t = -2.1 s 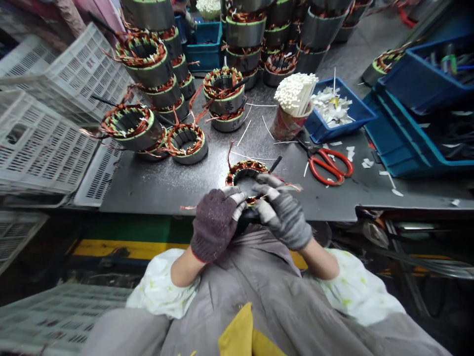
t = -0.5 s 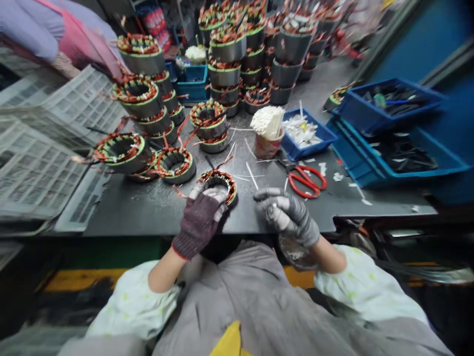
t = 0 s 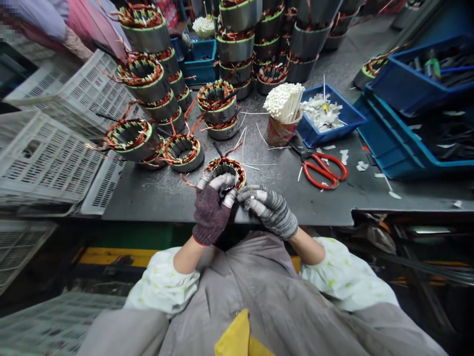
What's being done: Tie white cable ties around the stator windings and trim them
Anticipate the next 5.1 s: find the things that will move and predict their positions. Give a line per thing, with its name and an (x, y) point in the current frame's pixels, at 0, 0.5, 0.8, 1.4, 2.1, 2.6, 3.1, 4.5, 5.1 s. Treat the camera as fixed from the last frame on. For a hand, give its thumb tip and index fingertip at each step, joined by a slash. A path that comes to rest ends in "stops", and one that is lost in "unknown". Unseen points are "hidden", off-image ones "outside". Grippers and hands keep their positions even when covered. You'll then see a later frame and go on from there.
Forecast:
white cable tie: (237, 190) (239, 192) (242, 194) (241, 192) (239, 194) (237, 185) (238, 194) (256, 159) (238, 136)
left hand: (230, 190)/(229, 180) (234, 194)/(236, 186) (234, 196)/(239, 187) (233, 197)/(239, 186) (234, 199)/(240, 187) (236, 192)/(237, 185) (233, 197)/(237, 185) (223, 201)/(231, 197) (234, 204)/(239, 198)
right hand: (248, 200)/(242, 203) (241, 192)/(242, 193) (243, 193)/(246, 195) (243, 192)/(244, 193) (237, 194)/(236, 194) (237, 185)/(243, 191) (243, 193)/(245, 200) (240, 187)/(237, 192) (290, 114)/(292, 109)

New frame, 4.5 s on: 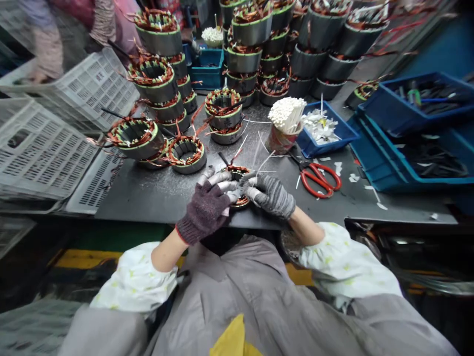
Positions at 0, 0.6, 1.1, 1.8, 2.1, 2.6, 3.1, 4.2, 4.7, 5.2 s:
copper-wound stator ring: (234, 186) (233, 184) (233, 186) (234, 183) (235, 183) (233, 181) (232, 182) (244, 189) (245, 188) (241, 184)
red-handled scissors: (313, 176) (313, 176) (313, 176) (313, 176) (313, 176) (313, 176) (313, 176) (313, 176) (315, 173) (332, 184)
white cable tie: (264, 163) (248, 140) (253, 154) (251, 148) (252, 146) (248, 146) (246, 147) (259, 151) hidden hidden
white cable tie: hidden (298, 113) (281, 152) (253, 214) (240, 189) (247, 200) (247, 200) (272, 166) (251, 186) hidden
left hand: (229, 203)/(237, 199) (240, 206)/(246, 200) (240, 204)/(243, 195) (238, 202)/(241, 195) (238, 200)/(241, 190) (242, 203)/(246, 192) (243, 206)/(247, 194) (245, 210)/(248, 206) (247, 203)/(244, 203) (238, 198)/(239, 196)
right hand: (247, 190)/(243, 194) (298, 124)/(300, 120) unknown

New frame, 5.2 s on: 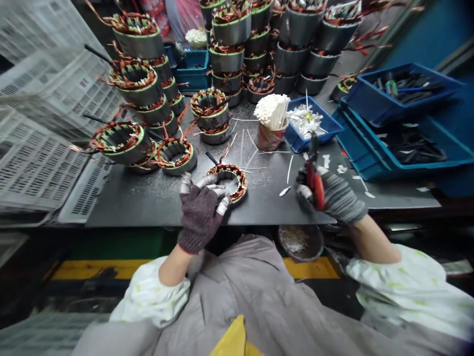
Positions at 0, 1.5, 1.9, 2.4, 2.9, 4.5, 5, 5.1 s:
copper-wound stator ring: (227, 185) (222, 185) (222, 193) (154, 181) hidden (153, 178) stops
copper-wound stator ring: (210, 108) (210, 108) (210, 108) (210, 108) (205, 102) (233, 181) (235, 181) (235, 177)
red-handled scissors: (314, 178) (274, 192) (298, 166) stops
left hand: (224, 199)/(226, 197) (208, 200)/(215, 189) (234, 213)/(222, 205) (169, 192)/(162, 185) (222, 119)/(213, 111) (209, 169)/(216, 173) (239, 235)/(249, 230) (240, 218)/(254, 210)
right hand: (299, 187)/(299, 176) (263, 191)/(276, 191) (264, 198)/(262, 189) (256, 195)/(252, 187) (256, 189)/(251, 188) (247, 185)/(242, 183) (269, 177)/(263, 168) (244, 201)/(241, 188)

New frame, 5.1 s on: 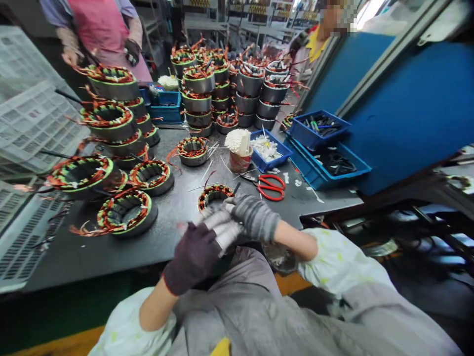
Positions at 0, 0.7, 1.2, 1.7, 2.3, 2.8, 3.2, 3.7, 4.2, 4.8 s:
copper-wound stator ring: (216, 203) (217, 205) (214, 198) (212, 204) (213, 202) (211, 202) (212, 202) (211, 206) (211, 204) (223, 210)
white cable tie: hidden hidden hidden (236, 197) (223, 212) (225, 215) (227, 213) (238, 206) (225, 218) (227, 226)
left hand: (224, 242)/(236, 231) (220, 225)/(221, 212) (219, 213)/(221, 205) (219, 220)/(220, 207) (217, 214)/(214, 203) (220, 216)/(223, 207) (222, 219)/(224, 208) (225, 217)/(225, 210) (218, 220)/(217, 215) (219, 229)/(220, 223)
right hand: (226, 224)/(222, 212) (224, 226)/(218, 220) (258, 165)/(256, 161) (259, 213)/(254, 212) (240, 233)/(233, 236) (227, 216)/(228, 217) (228, 214)/(225, 213) (250, 199)/(245, 209) (235, 216)/(232, 224) (235, 221)/(229, 222)

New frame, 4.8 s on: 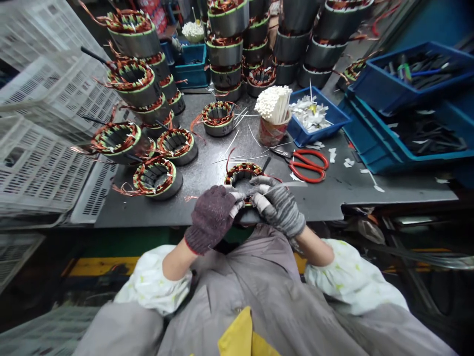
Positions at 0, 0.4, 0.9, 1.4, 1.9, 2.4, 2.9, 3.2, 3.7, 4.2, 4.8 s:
copper-wound stator ring: (245, 184) (243, 187) (244, 187) (243, 187) (243, 188) (242, 188) (231, 175) (229, 174) (230, 172) (232, 173) (231, 177)
white cable tie: (248, 202) (261, 195) (264, 207) (294, 196) (288, 179) (292, 178) (269, 145) (268, 148) (269, 142) (270, 144) (269, 152)
white cable tie: hidden hidden hidden hidden hidden hidden hidden (280, 105) (305, 86) (278, 179) (239, 180)
left hand: (239, 203)/(240, 197) (240, 209)/(249, 203) (237, 207)/(245, 202) (235, 211)/(245, 201) (230, 205)/(239, 204) (238, 213)/(248, 204) (239, 191)/(243, 184) (236, 191)/(240, 185) (238, 186)/(240, 180) (239, 190)/(241, 183) (235, 189)/(233, 180)
right hand: (257, 198)/(250, 198) (269, 194)/(260, 191) (266, 247)/(250, 239) (251, 225)/(242, 203) (249, 210)/(241, 201) (248, 207)/(240, 202) (271, 110)/(271, 110) (280, 96)/(280, 97) (303, 87)/(302, 96) (291, 187)/(287, 187) (254, 205)/(249, 205)

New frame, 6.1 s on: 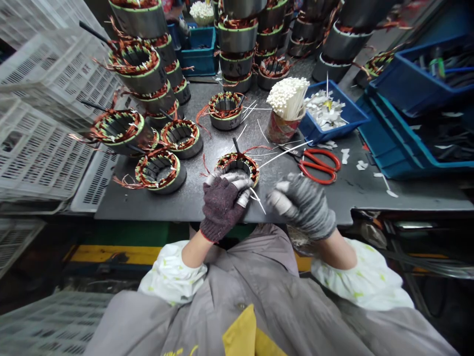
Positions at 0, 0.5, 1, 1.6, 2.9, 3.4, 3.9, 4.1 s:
white cable tie: (285, 152) (287, 152) (285, 151) (289, 154) (278, 153) (276, 140) stops
white cable tie: (258, 200) (259, 193) (273, 179) (255, 194) (246, 130) (241, 121) stops
white cable tie: hidden hidden hidden hidden (309, 95) (266, 198) (272, 218) (279, 217)
left hand: (249, 191)/(250, 183) (252, 194)/(256, 184) (250, 190)/(252, 183) (247, 196)/(248, 189) (242, 195)/(247, 189) (239, 189)/(242, 181) stops
right hand: (266, 196)/(271, 201) (263, 201)/(263, 206) (292, 169)/(282, 184) (262, 192)/(259, 198) (317, 91)/(315, 88) (292, 239)/(277, 230) (295, 205)/(285, 201) (297, 205)/(283, 202)

